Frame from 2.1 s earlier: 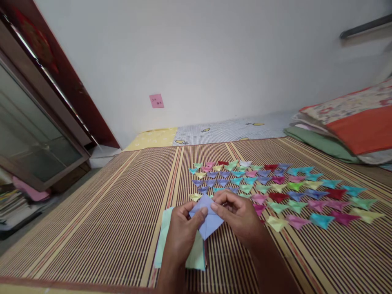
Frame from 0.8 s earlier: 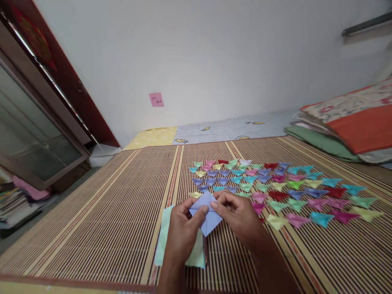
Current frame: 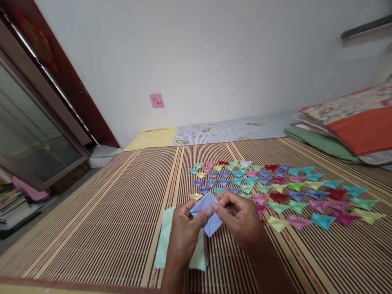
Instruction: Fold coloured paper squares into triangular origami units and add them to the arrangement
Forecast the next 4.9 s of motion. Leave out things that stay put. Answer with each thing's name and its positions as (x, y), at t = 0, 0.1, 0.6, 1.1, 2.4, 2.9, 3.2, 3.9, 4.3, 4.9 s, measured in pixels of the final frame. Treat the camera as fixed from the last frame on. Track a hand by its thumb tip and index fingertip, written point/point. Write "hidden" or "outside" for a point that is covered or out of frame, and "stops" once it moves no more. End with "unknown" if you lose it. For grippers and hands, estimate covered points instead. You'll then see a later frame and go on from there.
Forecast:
lavender origami paper: (208, 213) (208, 213) (207, 211) (204, 205) (213, 228) (200, 195) (204, 195) (203, 204) (200, 202) (199, 200)
left hand: (219, 211)/(212, 207) (219, 211)/(212, 205) (215, 207)/(211, 204) (208, 202)/(207, 204) (213, 217)/(202, 224) (195, 198)/(190, 201) (209, 205)/(203, 205) (204, 207)/(198, 207) (203, 205)/(196, 202) (201, 203)/(200, 204)
right hand: (214, 203)/(222, 214) (214, 203)/(222, 215) (212, 202)/(216, 198) (213, 204)/(216, 214) (208, 219)/(218, 224) (205, 211)/(202, 200) (213, 197)/(215, 206) (210, 203)/(208, 208) (208, 202)/(208, 205) (207, 199)/(208, 206)

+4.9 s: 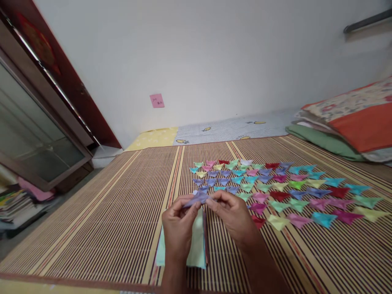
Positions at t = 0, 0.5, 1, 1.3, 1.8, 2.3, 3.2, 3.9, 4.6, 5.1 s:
lavender origami paper: (198, 199) (198, 195) (199, 196) (199, 197) (198, 198) (203, 201) (204, 210) (197, 200) stops
left hand: (200, 202)/(199, 203) (201, 200)/(202, 204) (199, 199)/(197, 201) (201, 199)/(198, 205) (199, 198)/(194, 206) (205, 201)/(199, 208) (217, 212)/(212, 217) (202, 200)/(201, 206) stops
right hand: (206, 198)/(208, 204) (207, 197)/(210, 204) (206, 197)/(210, 206) (207, 197)/(211, 206) (206, 198)/(209, 206) (206, 199)/(205, 196) (209, 201)/(210, 208) (210, 197)/(205, 202) stops

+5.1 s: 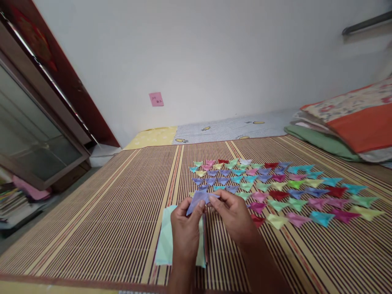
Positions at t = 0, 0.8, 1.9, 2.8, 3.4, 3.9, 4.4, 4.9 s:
lavender origami paper: (199, 201) (205, 204) (208, 198) (203, 200) (199, 202) (206, 205) (207, 203) (202, 204)
left hand: (204, 200)/(204, 207) (205, 207)/(207, 219) (201, 206)/(197, 202) (207, 205)/(201, 205) (207, 203)/(201, 209) (208, 209)/(204, 205) (205, 205)/(204, 207) (203, 203)/(209, 196)
right hand: (209, 196)/(206, 203) (209, 200)/(212, 209) (211, 195)/(212, 201) (208, 196)/(208, 205) (204, 199)/(206, 206) (209, 194)/(208, 201) (210, 193)/(210, 200) (203, 194)/(208, 193)

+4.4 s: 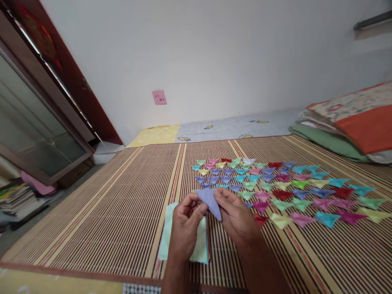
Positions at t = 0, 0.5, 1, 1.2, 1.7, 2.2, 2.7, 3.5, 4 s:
lavender origami paper: (210, 201) (206, 201) (201, 200) (208, 202) (207, 200) (212, 205) (218, 210) (213, 209) (216, 216)
left hand: (208, 202)/(208, 204) (206, 200)/(212, 194) (196, 201)/(201, 186) (203, 202)/(209, 185) (204, 204)/(219, 202) (209, 208)/(224, 222) (215, 212)/(225, 223) (223, 205)/(227, 207) (213, 203)/(214, 229)
right hand: (214, 191)/(213, 198) (206, 192)/(211, 191) (209, 200)/(202, 197) (216, 196)/(208, 192) (213, 193)/(209, 193) (215, 195)/(206, 197) (219, 196)/(210, 199) (215, 198)/(207, 200) (214, 203)/(205, 204)

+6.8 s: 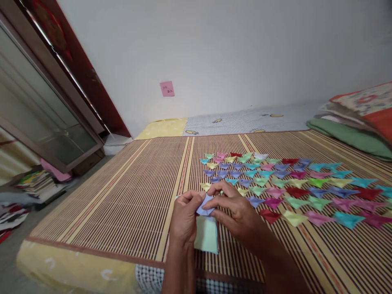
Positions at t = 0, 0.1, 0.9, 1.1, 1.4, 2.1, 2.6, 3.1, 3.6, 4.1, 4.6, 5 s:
lavender origami paper: (205, 205) (205, 204) (211, 206) (213, 206) (213, 206) (215, 208) (216, 209) (212, 202) (212, 200) (216, 199) (217, 197) (219, 201)
left hand: (207, 192)/(202, 202) (207, 192)/(203, 201) (206, 192)/(209, 204) (215, 200)/(213, 201) (213, 200)/(213, 201) (212, 196)/(215, 200) (214, 196)/(216, 202) (209, 193)/(211, 198) (205, 192)/(211, 196) (218, 195)/(214, 194) (216, 193)/(216, 201) (216, 196)/(216, 206)
right hand: (212, 209)/(201, 213) (210, 206)/(203, 213) (214, 198)/(215, 207) (215, 198)/(215, 206) (216, 197)/(217, 206) (214, 196)/(220, 203) (215, 195)/(220, 202) (213, 195)/(217, 204) (217, 191)/(216, 203) (220, 187)/(217, 192) (223, 186)/(219, 190) (219, 187)/(219, 194)

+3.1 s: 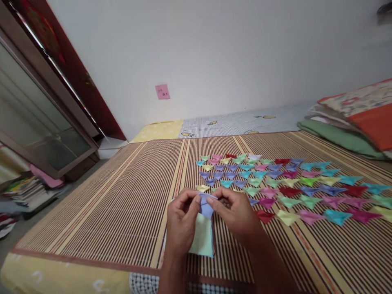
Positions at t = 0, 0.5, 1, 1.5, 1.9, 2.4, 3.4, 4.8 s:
lavender origami paper: (206, 205) (206, 202) (210, 202) (211, 200) (213, 204) (201, 198) (201, 198) (203, 194)
left hand: (203, 195)/(205, 201) (199, 195)/(205, 199) (212, 198)/(208, 196) (209, 196)/(210, 203) (209, 199)/(210, 208) (200, 195)/(201, 202) (204, 196)/(202, 199) (194, 197)/(193, 188)
right hand: (207, 198)/(211, 206) (211, 193)/(210, 206) (213, 190)/(211, 194) (216, 188)/(213, 192) (213, 189)/(213, 196) (208, 197)/(209, 206) (207, 198)/(208, 203) (212, 197)/(204, 191)

